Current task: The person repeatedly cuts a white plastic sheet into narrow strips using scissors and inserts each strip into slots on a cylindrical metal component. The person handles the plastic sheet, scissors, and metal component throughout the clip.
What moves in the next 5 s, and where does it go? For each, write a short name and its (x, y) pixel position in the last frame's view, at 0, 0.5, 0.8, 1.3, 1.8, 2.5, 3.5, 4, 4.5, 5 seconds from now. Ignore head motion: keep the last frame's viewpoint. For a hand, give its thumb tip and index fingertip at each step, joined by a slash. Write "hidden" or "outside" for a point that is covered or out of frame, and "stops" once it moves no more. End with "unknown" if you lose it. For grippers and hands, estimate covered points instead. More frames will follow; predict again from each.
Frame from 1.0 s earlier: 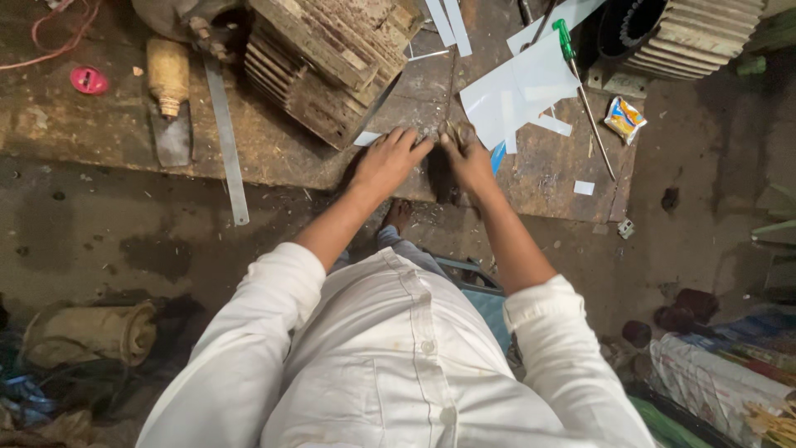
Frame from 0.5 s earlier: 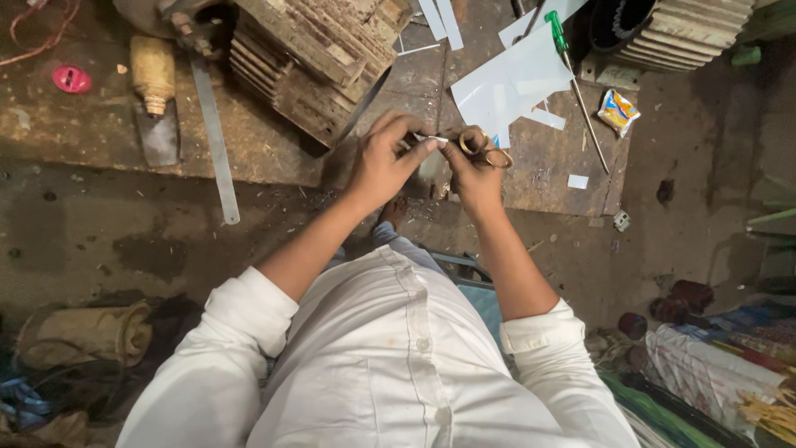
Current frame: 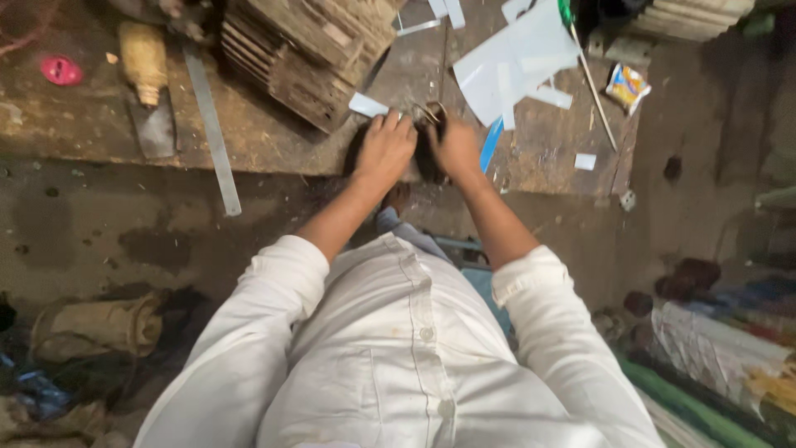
brass-handled scissors: (432, 118) (414, 136) (426, 114) (422, 101) (455, 91) stops
narrow white plastic strip: (373, 107) (382, 112) (379, 116) (371, 113) (419, 126) (340, 102) (352, 112) (351, 110) (342, 109) hidden
left hand: (408, 140)/(409, 128) (398, 159)/(406, 133) (402, 146)/(407, 131) (405, 140)/(410, 127) (399, 119)/(396, 102) (308, 167)/(284, 156) (298, 178)/(276, 169) (298, 179)/(276, 169) (301, 174)/(285, 167) (294, 182)/(275, 175)
right hand: (426, 122)/(440, 111) (426, 135)/(424, 120) (422, 117)/(428, 105) (422, 100)/(421, 82) (414, 136)/(425, 102) (332, 101)/(333, 96) (334, 102)/(339, 95) (342, 112)/(350, 105) (341, 118)/(349, 111) (338, 113)/(356, 106)

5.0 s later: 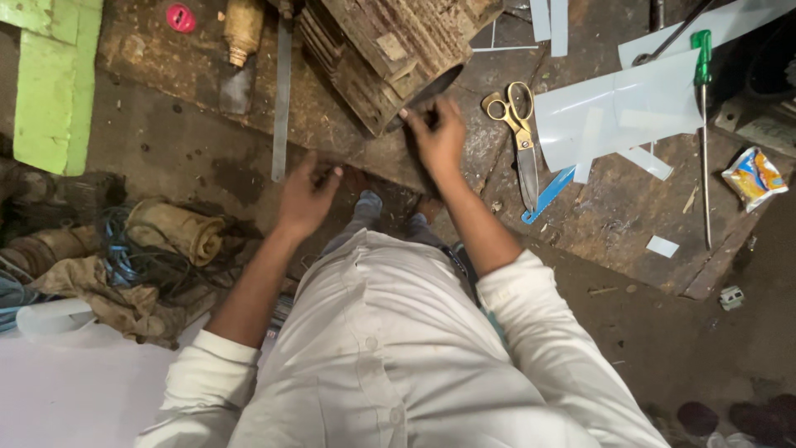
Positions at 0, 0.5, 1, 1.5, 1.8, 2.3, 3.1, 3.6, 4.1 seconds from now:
narrow white plastic strip: (558, 26) (558, 26) (560, 5) (531, 7) (413, 72) (385, 151) (363, 167) (346, 188) (350, 193)
left hand: (339, 171)/(328, 158) (340, 157)/(329, 145) (347, 162)/(343, 152) (354, 176)/(344, 161) (417, 152)/(435, 119) (375, 150)/(372, 134) (361, 159)/(360, 144) (350, 176)/(351, 162) (358, 196)/(354, 159)
right hand: (405, 116)/(426, 114) (410, 111)/(431, 101) (553, 40)/(585, 38) (570, 51)/(577, 37) (477, 144)/(470, 128) (417, 143)/(422, 129) (386, 170)/(391, 165) (377, 188)/(380, 178) (383, 193)/(389, 174)

